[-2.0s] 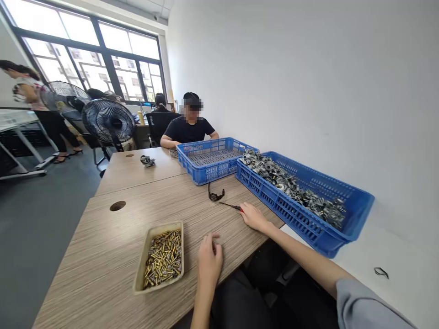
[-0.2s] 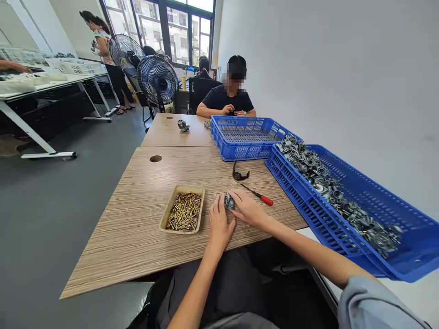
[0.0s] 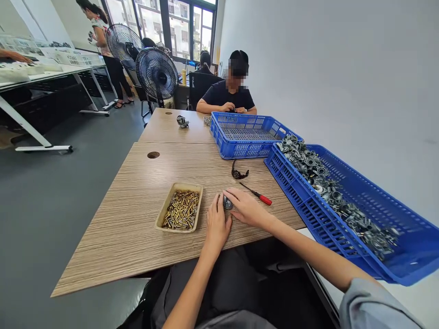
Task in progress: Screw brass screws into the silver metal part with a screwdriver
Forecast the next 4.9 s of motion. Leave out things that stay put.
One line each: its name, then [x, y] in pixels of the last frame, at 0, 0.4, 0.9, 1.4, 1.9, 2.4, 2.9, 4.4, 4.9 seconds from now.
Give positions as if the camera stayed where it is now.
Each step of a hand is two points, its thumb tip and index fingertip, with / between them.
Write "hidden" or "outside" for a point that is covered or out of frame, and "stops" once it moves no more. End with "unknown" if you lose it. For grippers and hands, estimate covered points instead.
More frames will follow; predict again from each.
silver metal part: [228, 203] [228, 205] [227, 205] [226, 205] [227, 206] [225, 202] [223, 208] [227, 212] [227, 212]
left hand: [228, 214]/[224, 193] [225, 213]/[226, 195] [227, 211]/[225, 195] [228, 211]/[225, 195] [232, 213]/[223, 195] [229, 210]/[220, 195] [231, 210]/[221, 197] [185, 211]/[189, 209] [192, 211]/[193, 211]
right hand: [233, 212]/[222, 193] [240, 179]/[239, 173] [245, 173]/[241, 174] [245, 173]/[241, 171] [247, 176]/[245, 171] [266, 202]/[264, 197] stops

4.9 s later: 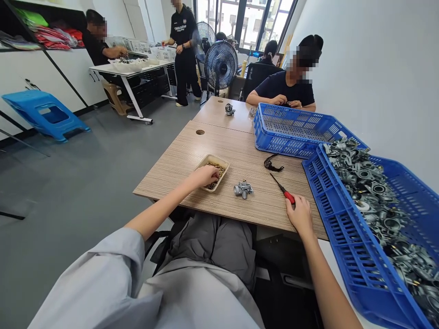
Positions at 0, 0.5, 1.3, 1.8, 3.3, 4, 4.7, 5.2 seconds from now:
small brass screw: hidden hidden [209, 160] [212, 168] [211, 168] [253, 210] [236, 206] [224, 203]
left hand: [215, 178]/[216, 179] [217, 179]/[217, 179] [208, 165]/[207, 165] [210, 171]/[210, 171] [211, 170]/[209, 170] [252, 215]/[252, 218] [240, 223]/[238, 225] unknown
right hand: [287, 199]/[287, 195] [287, 199]/[287, 195] [288, 199]/[287, 195] [287, 199]/[287, 195] [288, 198]/[287, 195] [252, 213]/[243, 211] [243, 225]/[241, 224] [221, 206]/[225, 206]

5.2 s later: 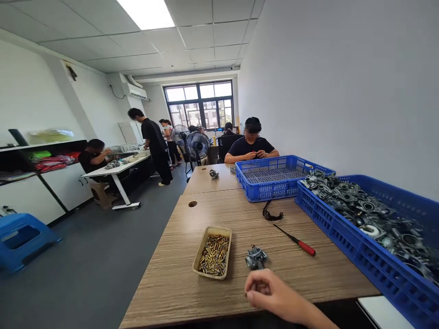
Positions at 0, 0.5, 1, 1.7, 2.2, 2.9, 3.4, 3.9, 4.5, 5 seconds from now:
small brass screw: [246, 294] [225, 236] hidden hidden hidden hidden hidden hidden hidden hidden
right hand: [243, 301]/[247, 298] [228, 240]/[226, 239] [218, 265]/[218, 267] [213, 261]/[215, 262] [232, 319]/[233, 318] outside outside outside [310, 253]/[305, 254] [308, 255]/[303, 256]

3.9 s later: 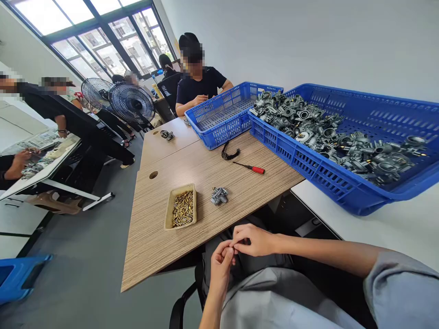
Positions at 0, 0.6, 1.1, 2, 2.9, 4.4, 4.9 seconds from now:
red-handled screwdriver: [250, 167] [251, 167] [251, 167] [250, 166] [246, 182] [241, 187] [237, 186]
left hand: [233, 246]/[235, 243] [222, 194]/[223, 194] [222, 195]/[223, 194] [222, 194]/[219, 187] [222, 196]/[219, 187] stops
right hand: [234, 247]/[231, 250] [258, 175]/[255, 177] [257, 177]/[254, 179] [254, 172]/[254, 167] [252, 183]/[240, 184] [247, 190]/[244, 185] [239, 188]/[242, 186]

